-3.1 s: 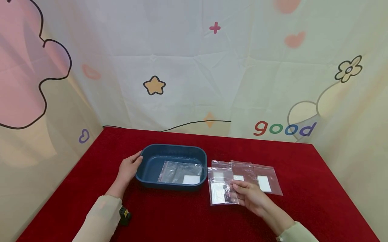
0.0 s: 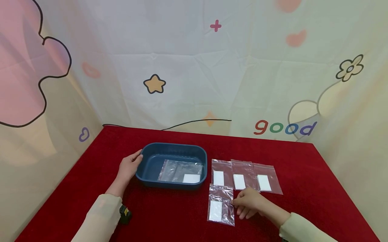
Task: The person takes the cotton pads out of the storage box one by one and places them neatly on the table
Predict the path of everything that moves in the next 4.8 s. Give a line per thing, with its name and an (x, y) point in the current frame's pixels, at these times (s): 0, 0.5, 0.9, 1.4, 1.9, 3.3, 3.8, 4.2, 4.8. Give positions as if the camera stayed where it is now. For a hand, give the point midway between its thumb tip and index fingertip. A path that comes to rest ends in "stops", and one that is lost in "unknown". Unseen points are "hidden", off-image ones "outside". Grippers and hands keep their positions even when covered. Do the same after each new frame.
right hand: (233, 201) (232, 200) (233, 189) (224, 166) (214, 151) (186, 144) (182, 148) (181, 150) (183, 156)

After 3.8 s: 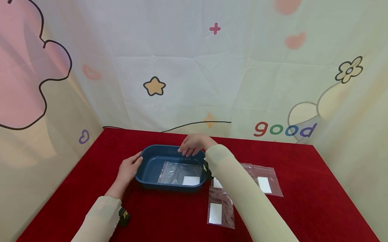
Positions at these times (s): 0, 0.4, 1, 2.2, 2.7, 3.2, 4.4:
clear zip bag with white cotton pad: (181, 173) (181, 173) (181, 173) (179, 171) (178, 170) (179, 167) (180, 161)
right hand: (182, 150) (181, 152) (183, 158) (186, 161) (184, 159) (183, 156) (181, 151)

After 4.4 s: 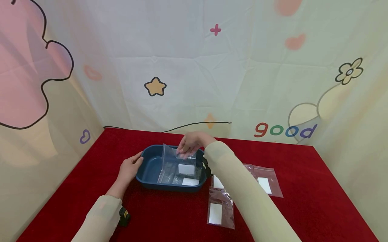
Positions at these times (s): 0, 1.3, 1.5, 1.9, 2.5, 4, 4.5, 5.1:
clear zip bag with white cotton pad: (180, 161) (180, 158) (181, 157) (183, 155) (187, 152) (213, 153) (222, 162) (235, 175)
right hand: (181, 151) (179, 147) (179, 146) (181, 144) (187, 140) (216, 141) (228, 148) (239, 160)

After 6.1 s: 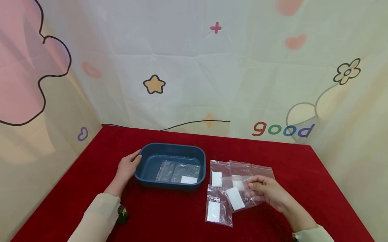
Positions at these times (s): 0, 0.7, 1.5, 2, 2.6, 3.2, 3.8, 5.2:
clear zip bag with white cotton pad: (241, 193) (246, 205) (250, 212) (249, 213) (247, 212) (248, 213) (248, 212) (243, 209)
right hand: (245, 180) (249, 193) (255, 206) (257, 209) (257, 208) (257, 207) (258, 206) (245, 167)

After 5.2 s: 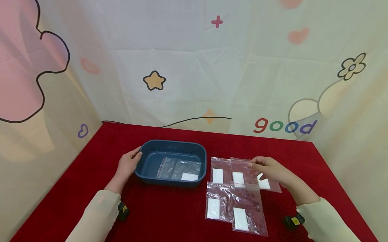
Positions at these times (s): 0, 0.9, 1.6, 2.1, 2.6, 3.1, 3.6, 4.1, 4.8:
right hand: (246, 165) (219, 143) (203, 139) (190, 140) (183, 143) (180, 147) (180, 153) (182, 159) (180, 157)

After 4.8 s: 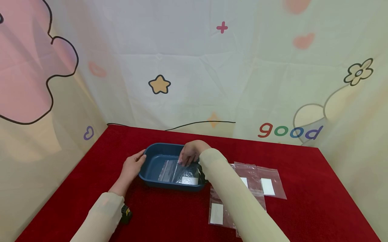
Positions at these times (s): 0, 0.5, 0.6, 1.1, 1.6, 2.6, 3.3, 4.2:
clear zip bag with white cotton pad: (180, 173) (177, 169) (177, 169) (177, 166) (180, 164) (187, 159) (188, 158) (198, 164)
right hand: (183, 161) (181, 156) (181, 156) (181, 153) (181, 148) (186, 143) (188, 141) (203, 146)

